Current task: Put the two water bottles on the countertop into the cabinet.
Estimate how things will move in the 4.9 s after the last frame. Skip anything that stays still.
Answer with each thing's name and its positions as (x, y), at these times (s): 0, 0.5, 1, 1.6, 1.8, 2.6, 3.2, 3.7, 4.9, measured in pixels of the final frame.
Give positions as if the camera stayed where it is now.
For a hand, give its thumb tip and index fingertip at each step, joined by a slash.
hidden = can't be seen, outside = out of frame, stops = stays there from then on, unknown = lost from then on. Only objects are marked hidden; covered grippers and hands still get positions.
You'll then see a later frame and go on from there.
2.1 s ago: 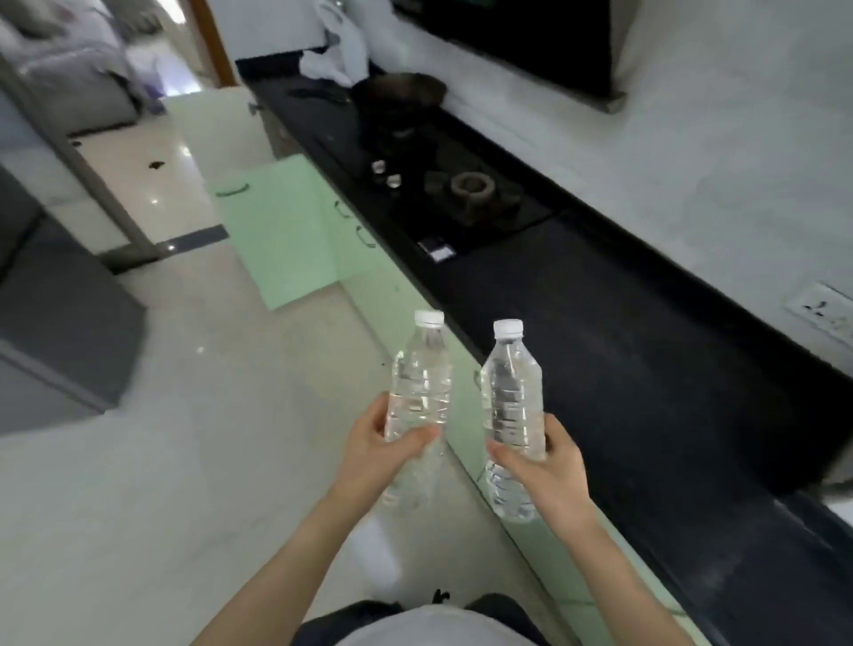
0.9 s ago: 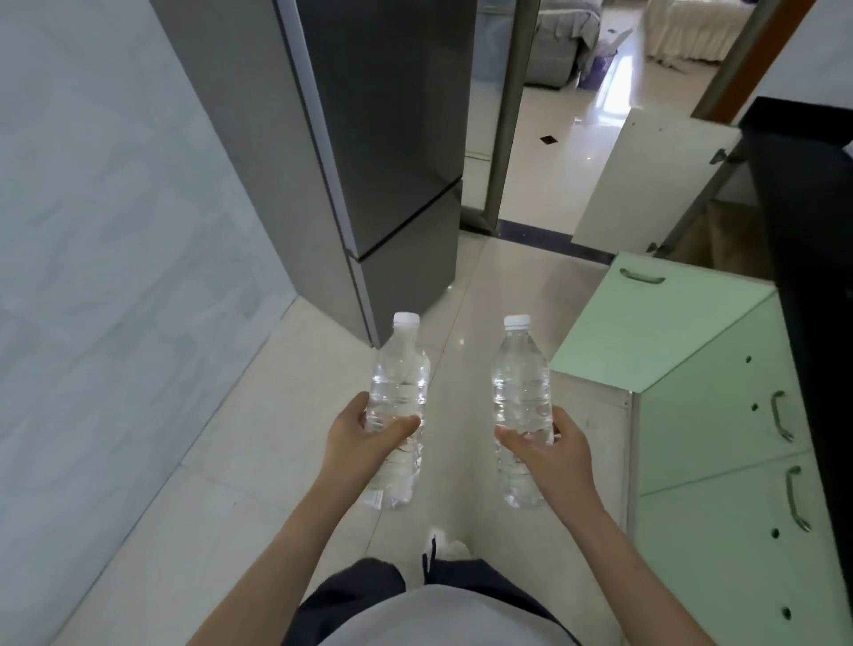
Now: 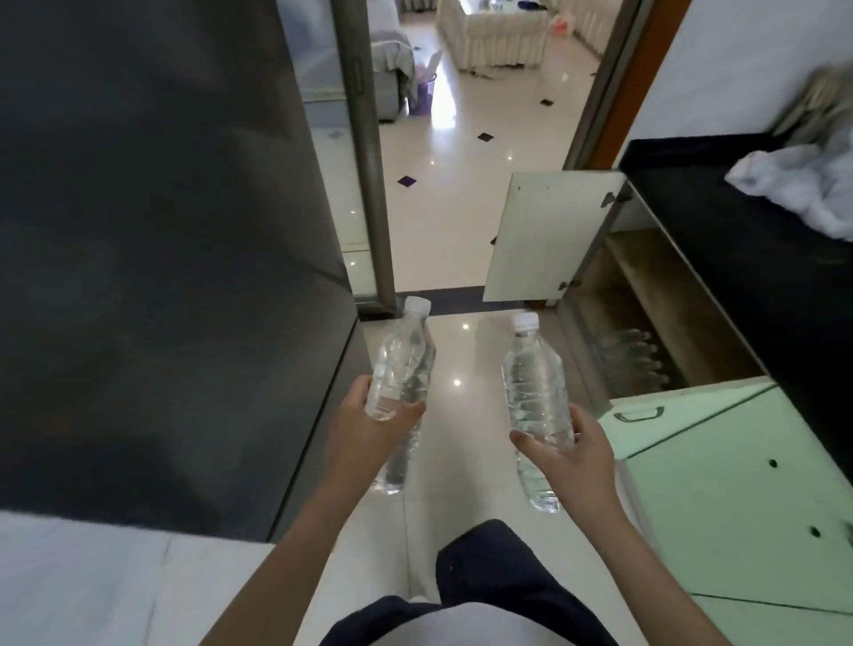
clear water bottle with white cap: (400, 393) (428, 244) (512, 192) (606, 182) (600, 208) (579, 317) (600, 320) (608, 323) (611, 328)
clear water bottle with white cap: (537, 409) (531, 251) (584, 224) (661, 209) (651, 246) (598, 344) (616, 342) (621, 335) (621, 332)
left hand: (421, 405)/(397, 395) (442, 251)/(428, 244) (521, 196)/(514, 190) (608, 185)/(604, 180) (603, 215)/(598, 210) (580, 322)/(578, 317) (602, 322)/(602, 320) (607, 325)/(606, 322) (596, 329)/(608, 321)
right hand: (512, 438)/(535, 418) (511, 263)/(530, 263) (564, 235)/(579, 239) (633, 219)/(646, 227) (627, 257)/(637, 266) (583, 347)/(590, 354) (607, 340)/(612, 342) (616, 332)/(615, 333) (603, 333)/(623, 336)

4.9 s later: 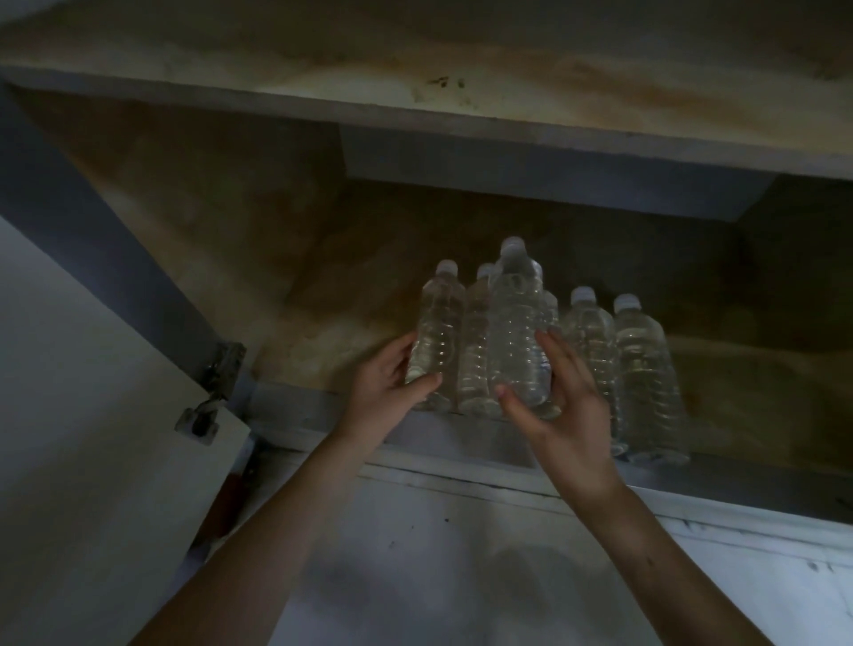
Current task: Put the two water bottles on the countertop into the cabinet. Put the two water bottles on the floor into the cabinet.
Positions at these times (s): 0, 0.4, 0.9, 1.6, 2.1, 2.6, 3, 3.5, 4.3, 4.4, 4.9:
clear water bottle with white cap: (437, 336) (434, 335) (442, 257) hidden hidden hidden hidden hidden hidden hidden hidden
clear water bottle with white cap: (517, 326) (517, 322) (594, 272) hidden hidden hidden hidden hidden hidden hidden hidden
left hand: (438, 384)/(424, 335) (435, 383)/(421, 342) (422, 544)/(400, 467) unknown
right hand: (498, 386)/(534, 329) (503, 388)/(539, 328) (679, 569)/(658, 461) unknown

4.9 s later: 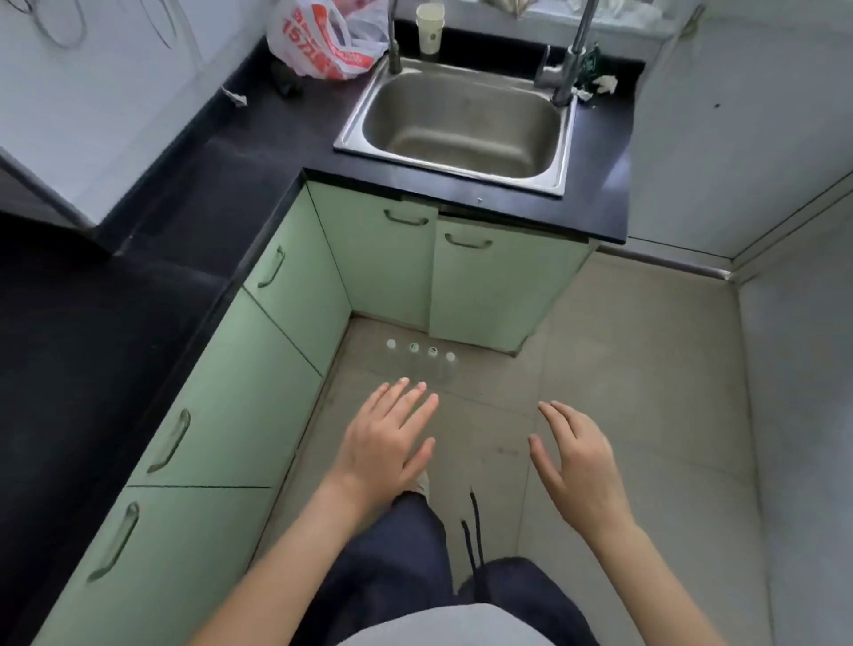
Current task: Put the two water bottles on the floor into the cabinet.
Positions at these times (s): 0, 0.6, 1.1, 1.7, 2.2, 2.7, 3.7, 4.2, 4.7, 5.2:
clear water bottle with green and white cap: (414, 361) (414, 361) (414, 361) (414, 361) (414, 356) (416, 406) (384, 304) outside outside hidden
clear water bottle with white cap: (449, 369) (449, 369) (449, 369) (449, 363) (450, 365) (455, 391) (479, 257) (449, 462) outside hidden
left hand: (427, 436)/(428, 398) (432, 376)/(432, 360) (419, 395)/(418, 384) (417, 378)/(405, 365) (421, 367)/(410, 358) (426, 418)/(414, 403) (412, 332)/(381, 309) (428, 613)/outside outside unknown
right hand: (536, 436)/(543, 411) (479, 364)/(483, 353) (456, 390)/(459, 381) (441, 376)/(450, 359) (441, 376)/(451, 361) (445, 404)/(455, 397) (462, 304)/(467, 267) (455, 503)/(430, 464) outside unknown

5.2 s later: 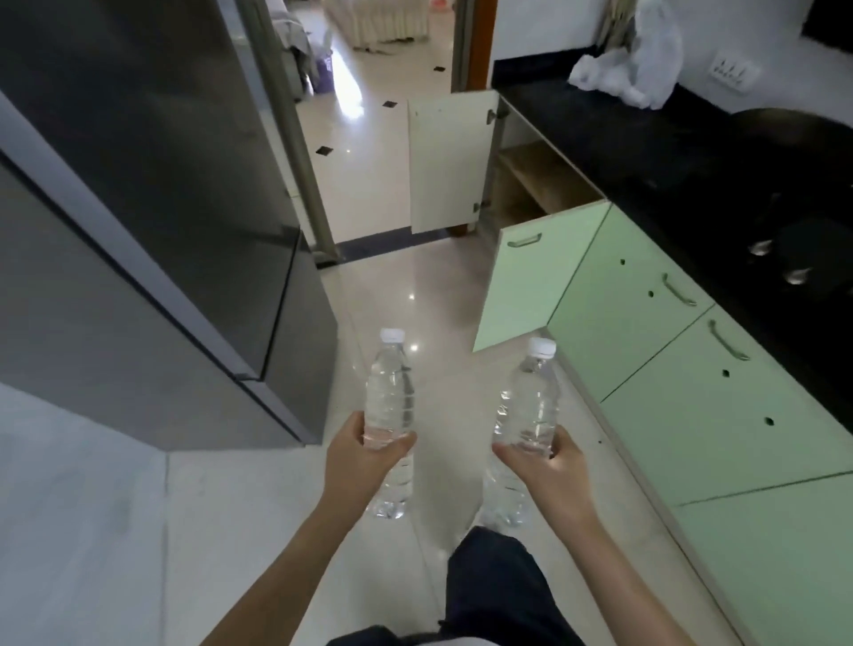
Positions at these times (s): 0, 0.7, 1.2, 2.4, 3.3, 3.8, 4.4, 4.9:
clear water bottle with green and white cap: (389, 420) (368, 198) (348, 92) (476, 92) (501, 236) (513, 243) (533, 246) (537, 248)
clear water bottle with white cap: (524, 426) (451, 201) (419, 113) (500, 127) (519, 261) (530, 269) (543, 280) (543, 275)
left hand: (410, 438)/(391, 430) (384, 213)/(371, 219) (361, 108)/(354, 112) (475, 112)/(472, 112) (500, 247)/(501, 246) (512, 254)/(515, 252) (539, 254)/(532, 256) (543, 255)/(539, 258)
right hand: (498, 447)/(517, 435) (440, 212)/(448, 211) (408, 122)/(416, 119) (489, 129)/(495, 134) (513, 260)/(517, 261) unknown

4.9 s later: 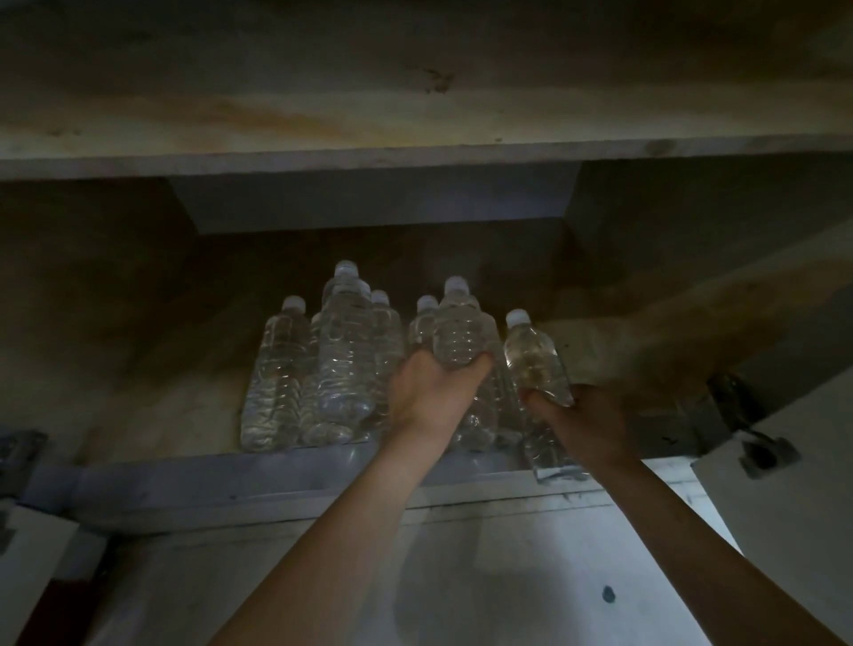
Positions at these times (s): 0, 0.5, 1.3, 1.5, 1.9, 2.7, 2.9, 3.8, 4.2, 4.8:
clear water bottle with green and white cap: (462, 357) (466, 366) (461, 346) (471, 334) (471, 334) hidden hidden hidden hidden hidden
clear water bottle with white cap: (540, 390) (539, 398) (533, 380) (538, 373) (538, 373) hidden hidden hidden hidden hidden
left hand: (489, 350)/(475, 370) (493, 419)/(460, 368) (472, 425)/(444, 380) (452, 488)/(442, 441) unknown
right hand: (523, 385)/(537, 396) (542, 434)/(556, 398) (533, 425)/(543, 399) (557, 467)/(574, 432) unknown

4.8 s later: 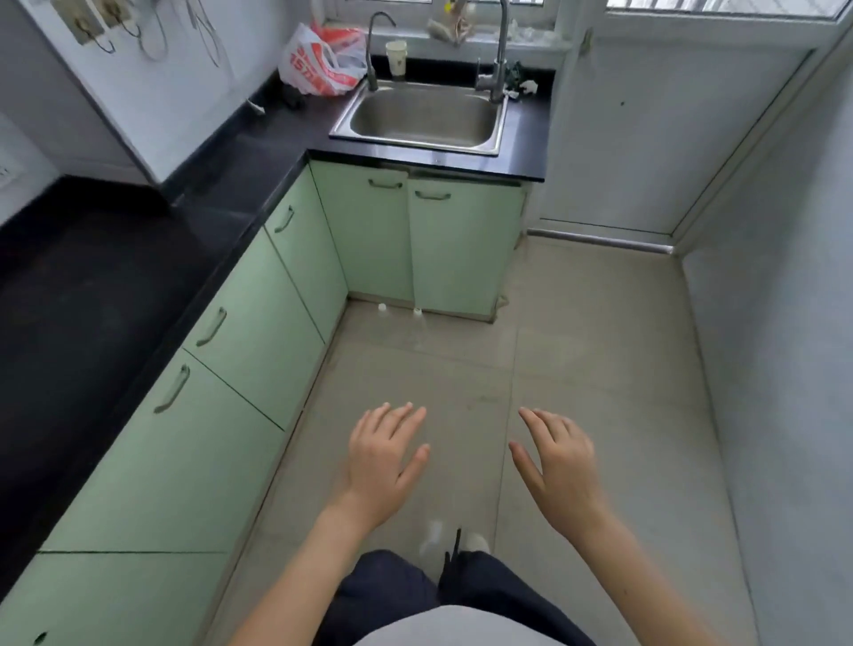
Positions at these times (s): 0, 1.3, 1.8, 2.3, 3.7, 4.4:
clear water bottle with white cap: (384, 321) (384, 321) (384, 321) (384, 321) (305, 123) (354, 157)
clear water bottle with green and white cap: (417, 326) (417, 326) (417, 326) (418, 324) (381, 119) (397, 141)
left hand: (422, 442)/(419, 417) (384, 267)/(377, 269) (390, 347)/(384, 344) (397, 334)/(380, 325) (338, 151)/(316, 155) (373, 180)/(356, 186)
right hand: (515, 441)/(524, 418) (435, 256)/(442, 252) (426, 340)/(431, 333) (414, 338)/(420, 325) (374, 158)/(382, 140) (394, 168)/(393, 164)

